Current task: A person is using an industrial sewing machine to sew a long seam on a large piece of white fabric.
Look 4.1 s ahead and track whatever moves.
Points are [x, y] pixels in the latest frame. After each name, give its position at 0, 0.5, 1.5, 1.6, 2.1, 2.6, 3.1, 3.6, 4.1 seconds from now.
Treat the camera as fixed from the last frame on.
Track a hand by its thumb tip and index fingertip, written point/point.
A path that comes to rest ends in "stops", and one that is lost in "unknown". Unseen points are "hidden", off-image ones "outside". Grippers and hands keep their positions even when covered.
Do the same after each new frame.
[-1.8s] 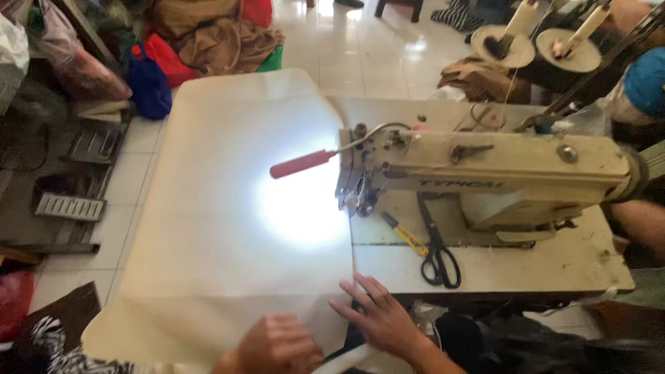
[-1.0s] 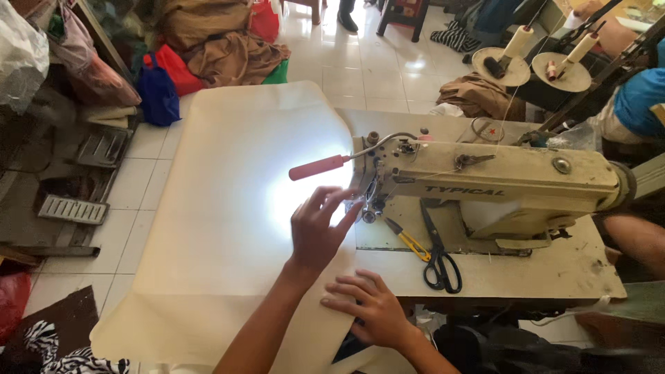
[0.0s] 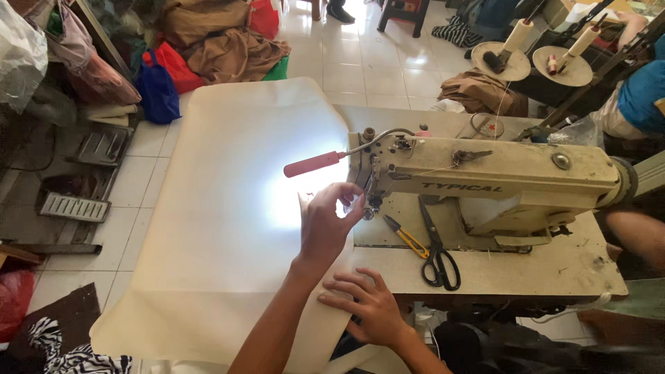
large white fabric piece: [241, 218] [241, 219] [240, 223] [246, 221] [243, 218] [239, 219] [240, 221] [243, 225] [257, 220]
left hand: [361, 198]/[358, 201] [351, 202]/[348, 205] outside outside outside/[278, 336] outside [308, 371]/[286, 361] [307, 364]/outside outside
right hand: [342, 310]/[320, 297] [342, 311]/[320, 297] [333, 323]/[307, 329] [335, 322]/[302, 322] [306, 320]/[308, 317] [305, 370]/[308, 349] [299, 363]/[306, 359] [338, 278]/[325, 263] [351, 281]/[340, 279]

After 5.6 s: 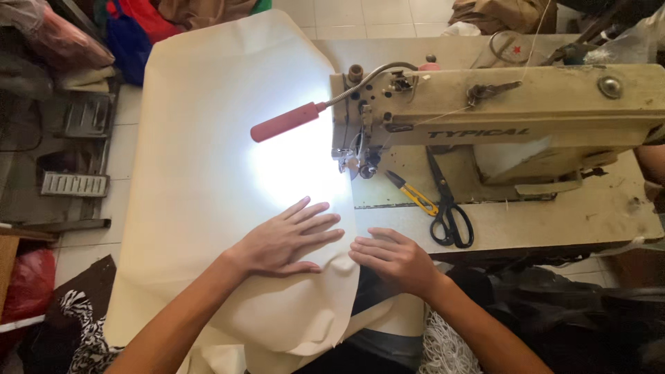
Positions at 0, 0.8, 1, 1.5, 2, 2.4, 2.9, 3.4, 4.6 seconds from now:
large white fabric piece: [234, 187] [236, 158] [233, 153] [229, 153] [229, 152] [226, 147] [225, 156] [232, 158] [235, 166]
left hand: [322, 271]/[345, 234] [319, 227]/[340, 191] [319, 214]/[337, 179] [323, 237]/[346, 202] [319, 240]/[346, 206] [317, 215]/[341, 183] [327, 220]/[328, 198] [321, 268]/[310, 255] [327, 254]/[340, 240]
right hand: [361, 257]/[347, 255] [353, 212]/[349, 213] [351, 201]/[348, 200] [349, 233]/[341, 226] [352, 233]/[341, 227] [346, 210]/[338, 203] [344, 227]/[338, 222] [327, 235]/[325, 239] [358, 260]/[349, 253]

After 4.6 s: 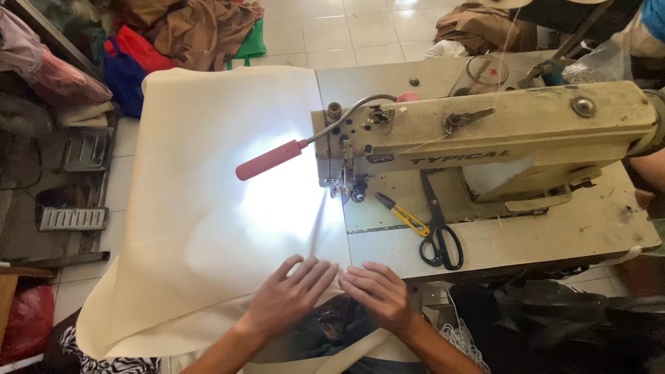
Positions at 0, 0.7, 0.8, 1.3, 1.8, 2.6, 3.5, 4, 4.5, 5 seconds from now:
large white fabric piece: [223, 203] [223, 201] [222, 200] [221, 200] [217, 200] [217, 190] [218, 177] stops
left hand: [321, 285]/[333, 269] [325, 286]/[330, 270] [326, 282]/[329, 273] [330, 316]/[330, 258] [315, 314]/[326, 262] [309, 260]/[325, 221] [321, 214]/[314, 212] [322, 225]/[321, 220] [327, 226]/[324, 216] [327, 222]/[325, 217]
right hand: [350, 291]/[341, 284] [346, 288]/[337, 284] [346, 286]/[338, 284] [349, 289]/[340, 286] [351, 287]/[341, 284] [338, 241]/[334, 240] [336, 226]/[330, 226] [339, 233]/[338, 230] [339, 237]/[339, 236] [336, 240]/[342, 236]

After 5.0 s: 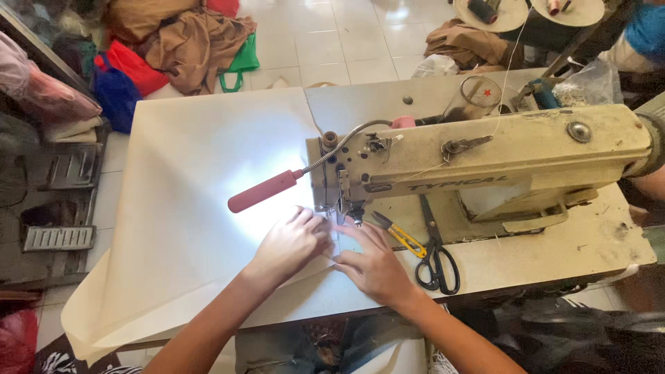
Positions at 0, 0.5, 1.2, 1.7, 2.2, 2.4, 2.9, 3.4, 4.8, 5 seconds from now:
left hand: [322, 246]/[320, 239] [330, 255]/[320, 232] [327, 262]/[318, 234] [321, 257]/[318, 232] [321, 251]/[316, 235] [321, 251]/[316, 236] [319, 250]/[314, 237] [317, 249]/[315, 239] [315, 234]/[316, 221] [314, 234]/[315, 220]
right hand: [332, 265]/[337, 262] [333, 264]/[333, 258] [341, 264]/[338, 264] [342, 262]/[336, 260] [342, 262]/[337, 260] [341, 262]/[336, 259] [340, 261]/[337, 261] [345, 261]/[335, 259] [341, 245]/[328, 235] [338, 245]/[328, 235]

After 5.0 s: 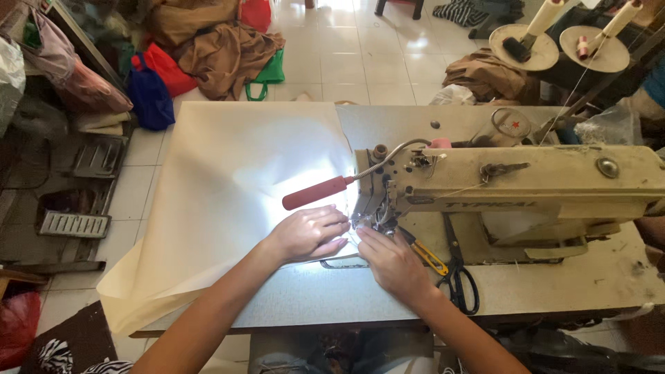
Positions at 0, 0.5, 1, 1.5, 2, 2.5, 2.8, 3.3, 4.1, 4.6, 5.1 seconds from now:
large white fabric piece: [247, 199] [243, 201] [247, 202] [247, 203] [245, 204] [249, 206] [247, 205] [250, 206] [231, 274] [240, 281] [247, 300]
yellow thread snips: [426, 255] [419, 247] [405, 229] [388, 224] [383, 227] [382, 223] [379, 223] [391, 222] [412, 222] stops
left hand: [348, 241]/[348, 228] [352, 234]/[347, 232] [347, 231]/[344, 231] [351, 226]/[345, 228] [349, 227]/[344, 229] [348, 222]/[339, 225] [346, 222]/[338, 221] [345, 236]/[345, 227] outside/[263, 345] outside outside
right hand: [365, 254]/[356, 244] [414, 256]/[423, 235] [417, 240]/[409, 231] [401, 228]/[400, 231] [398, 227]/[406, 239] [393, 228]/[406, 240] [384, 227]/[398, 241] [404, 230]/[403, 223] outside/[316, 353] outside/[323, 349] [339, 348]/[341, 337]

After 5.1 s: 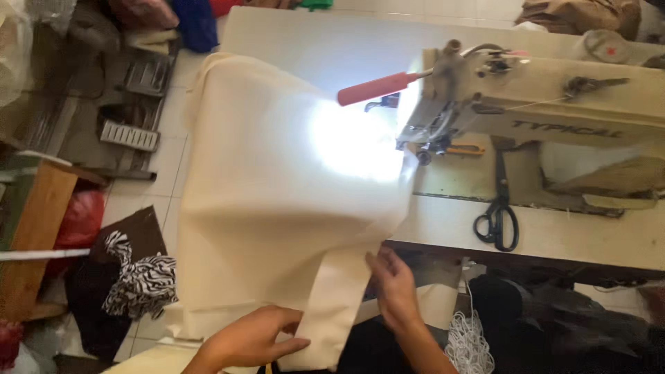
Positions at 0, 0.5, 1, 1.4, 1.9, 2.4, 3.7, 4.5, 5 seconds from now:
large white fabric piece: [286, 203] [291, 197] [307, 186] [300, 192] [291, 191] [287, 192] [279, 184] [273, 187] [282, 196]
yellow thread snips: [460, 151] [460, 151] [460, 151] [460, 151] [460, 151] [460, 151] [409, 309] [398, 315] hidden
left hand: [307, 342]/[292, 338] [376, 317]/[359, 243] [380, 303]/[368, 289] [384, 294]/[380, 293] [388, 296]/[381, 296] [386, 300]/[377, 299] [388, 309]/[380, 307] [393, 319]/[382, 319] [382, 342]/[384, 345]
right hand: [367, 258]/[369, 251] [370, 358]/[394, 311] [394, 309]/[390, 310] [412, 313]/[405, 308] [412, 313]/[407, 307] [407, 314]/[406, 313] [408, 319]/[422, 310] [394, 321]/[417, 320] [444, 213]/[460, 183]

